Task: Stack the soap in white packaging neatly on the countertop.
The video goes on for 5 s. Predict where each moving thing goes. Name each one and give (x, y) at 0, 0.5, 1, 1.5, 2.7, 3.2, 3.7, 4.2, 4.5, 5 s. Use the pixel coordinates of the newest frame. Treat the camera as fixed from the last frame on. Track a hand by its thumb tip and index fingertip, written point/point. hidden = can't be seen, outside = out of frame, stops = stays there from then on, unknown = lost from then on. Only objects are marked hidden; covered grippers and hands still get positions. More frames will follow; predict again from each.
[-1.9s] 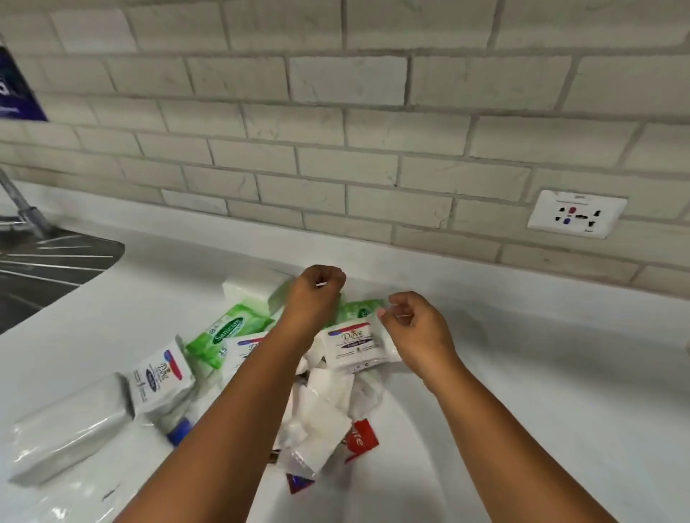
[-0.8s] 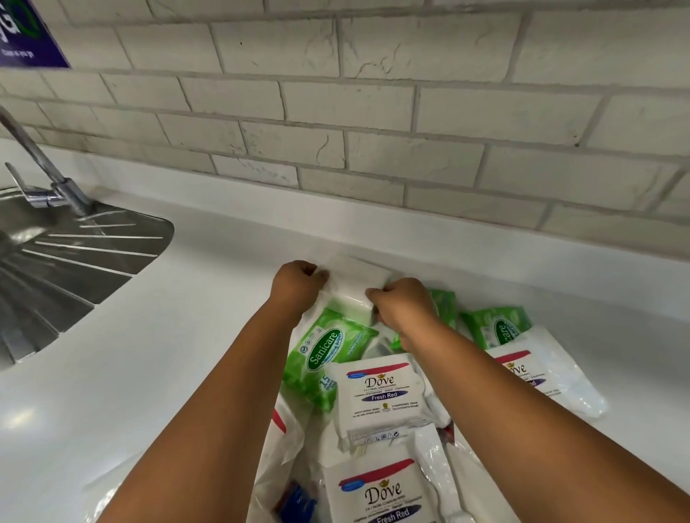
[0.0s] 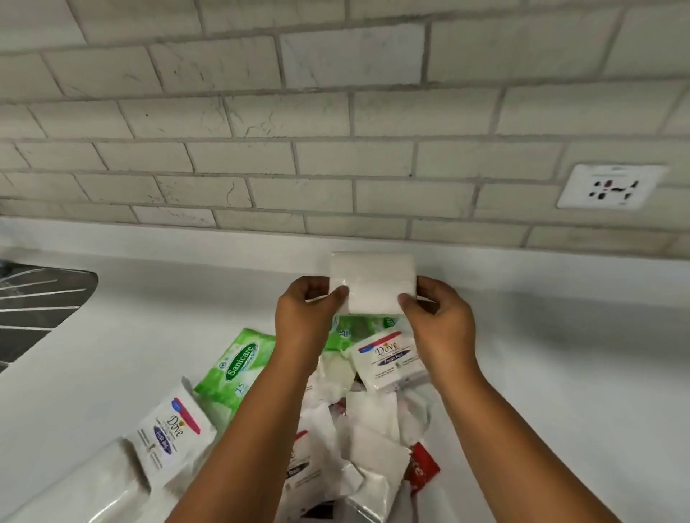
white wrapped soap pack: (373, 283) (636, 319) outside outside outside outside stops
left hand: (344, 286)/(332, 283) (610, 316)/(599, 308) outside outside outside outside (478, 454)/(449, 436) outside outside outside
right hand: (404, 294)/(409, 278) outside outside outside outside outside (527, 517)/(498, 464) outside outside outside/(213, 507)

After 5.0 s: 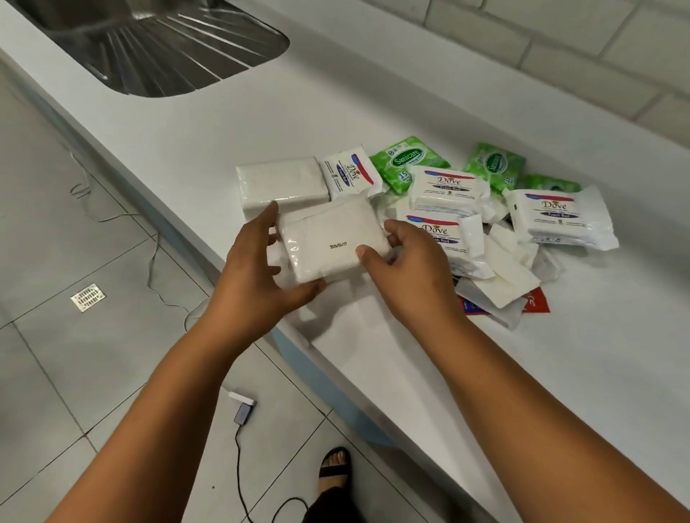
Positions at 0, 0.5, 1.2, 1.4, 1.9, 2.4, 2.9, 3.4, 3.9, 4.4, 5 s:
white wrapped soap pack with small black print: (333, 237) (496, 259) outside outside outside outside outside outside stops
left hand: (326, 284)/(278, 200) (461, 286)/(430, 215) outside outside outside outside outside outside outside (585, 133)/(576, 126) (324, 176)/(301, 131)
right hand: (361, 245)/(383, 220) (507, 275)/(524, 263) outside outside outside outside outside outside outside (633, 180)/(636, 164) (345, 158)/(350, 151)

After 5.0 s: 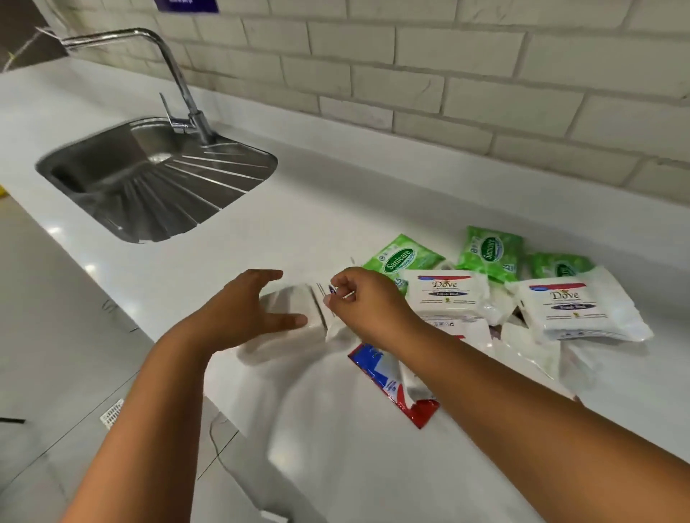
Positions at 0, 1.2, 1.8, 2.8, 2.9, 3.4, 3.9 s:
white wrapped soap pack: (282, 322) (342, 282) outside hidden hidden hidden hidden
left hand: (307, 318)/(282, 270) (353, 311)/(306, 251) outside unknown
right hand: (325, 295)/(331, 283) (386, 275)/(392, 269) outside unknown

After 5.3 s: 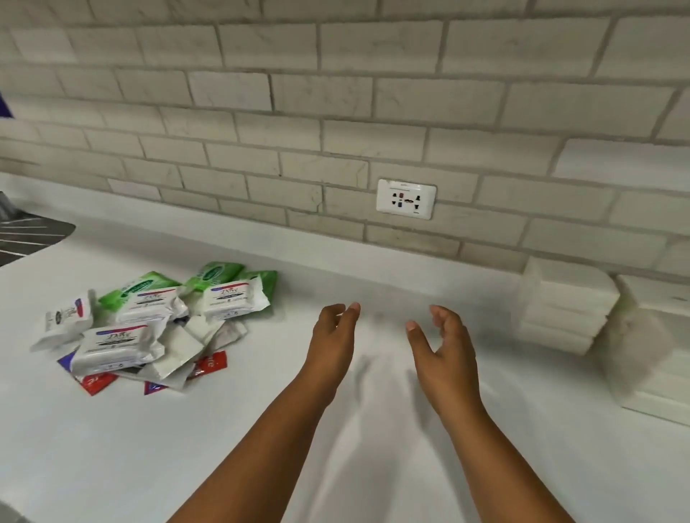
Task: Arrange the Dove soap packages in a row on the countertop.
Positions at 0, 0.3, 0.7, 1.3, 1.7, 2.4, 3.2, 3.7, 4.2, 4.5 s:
white Dove package: (234, 299) (234, 299) (226, 299) (237, 296) (285, 324) (400, 354) (440, 311) (447, 299) stops
left hand: (354, 301)/(348, 303) (223, 290)/(223, 292) (178, 295)/(179, 298) (193, 285)/(197, 287) (239, 315)/(247, 317) (377, 350)/(382, 344) (419, 322)/(423, 308) (425, 310)/(427, 295) stops
right hand: (411, 321)/(431, 302) (283, 304)/(302, 287) (235, 290)/(260, 281) (250, 300)/(246, 297) (302, 334)/(295, 331) (392, 382)/(401, 360) (446, 338)/(445, 317) (449, 327)/(452, 305) stops

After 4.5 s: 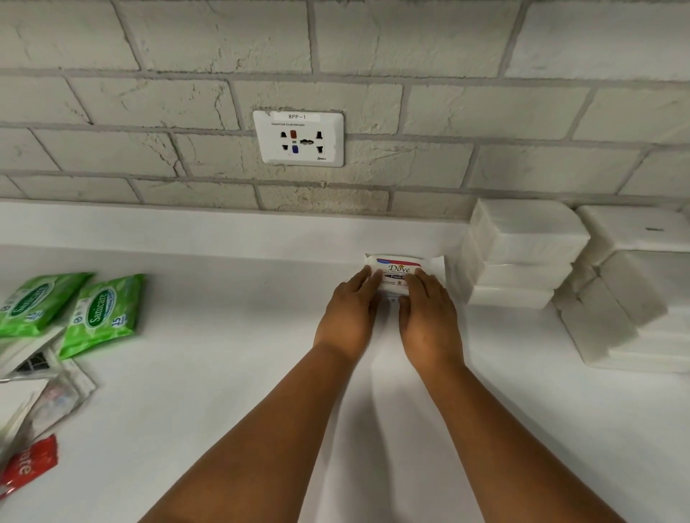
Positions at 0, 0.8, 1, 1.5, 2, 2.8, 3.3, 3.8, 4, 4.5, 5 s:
white Dove package: (403, 276) (393, 297) stops
white Dove package: outside outside outside outside outside (259, 302) (397, 274) (398, 267) (395, 266) (399, 264) (420, 256)
left hand: (376, 295)/(378, 269) (101, 331)/(90, 314) outside outside outside (197, 327)/(192, 304) (371, 280)/(365, 269) (379, 265)/(373, 258) (373, 263)/(367, 255) (375, 264)/(367, 258) (312, 263)/(299, 258)
right hand: (405, 301)/(412, 280) (190, 331)/(197, 287) (73, 360)/(81, 316) outside outside (266, 315)/(277, 314) (426, 283)/(427, 294) (426, 274)/(438, 261) (410, 277)/(421, 254) (408, 284)/(404, 265) (346, 294)/(354, 263)

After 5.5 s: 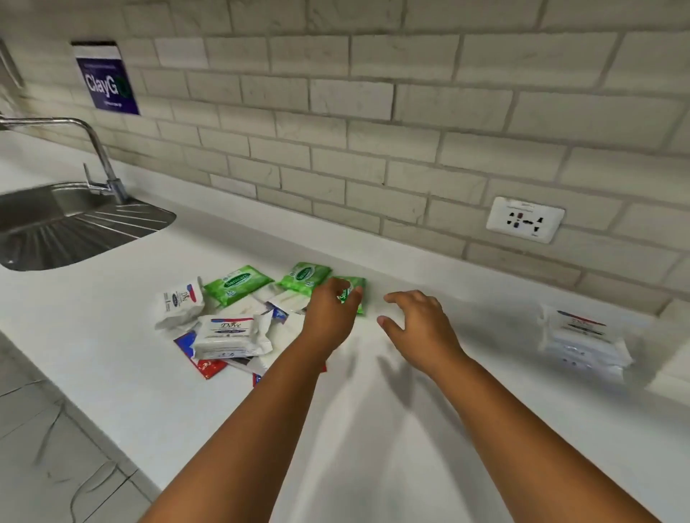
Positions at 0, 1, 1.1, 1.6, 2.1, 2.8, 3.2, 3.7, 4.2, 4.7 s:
white Dove package: (180, 302) (175, 298) (177, 301) (169, 295) (221, 263) (481, 325) (592, 324) (589, 310) (591, 310) (604, 310)
left hand: (359, 286)/(349, 285) (169, 285)/(166, 280) (172, 287)/(166, 280) (164, 282)/(160, 283) (210, 263)/(219, 273) (449, 329)/(448, 319) (562, 321)/(549, 316) (560, 305)/(546, 302) (560, 304)/(549, 301) (525, 281)/(514, 289)
right hand: (381, 313)/(385, 293) (179, 298)/(204, 303) (180, 297)/(206, 304) (196, 295)/(201, 300) (243, 261)/(247, 261) (502, 332)/(511, 330) (600, 335)/(621, 336) (584, 318)/(605, 317) (579, 329)/(583, 317) (542, 317)/(554, 302)

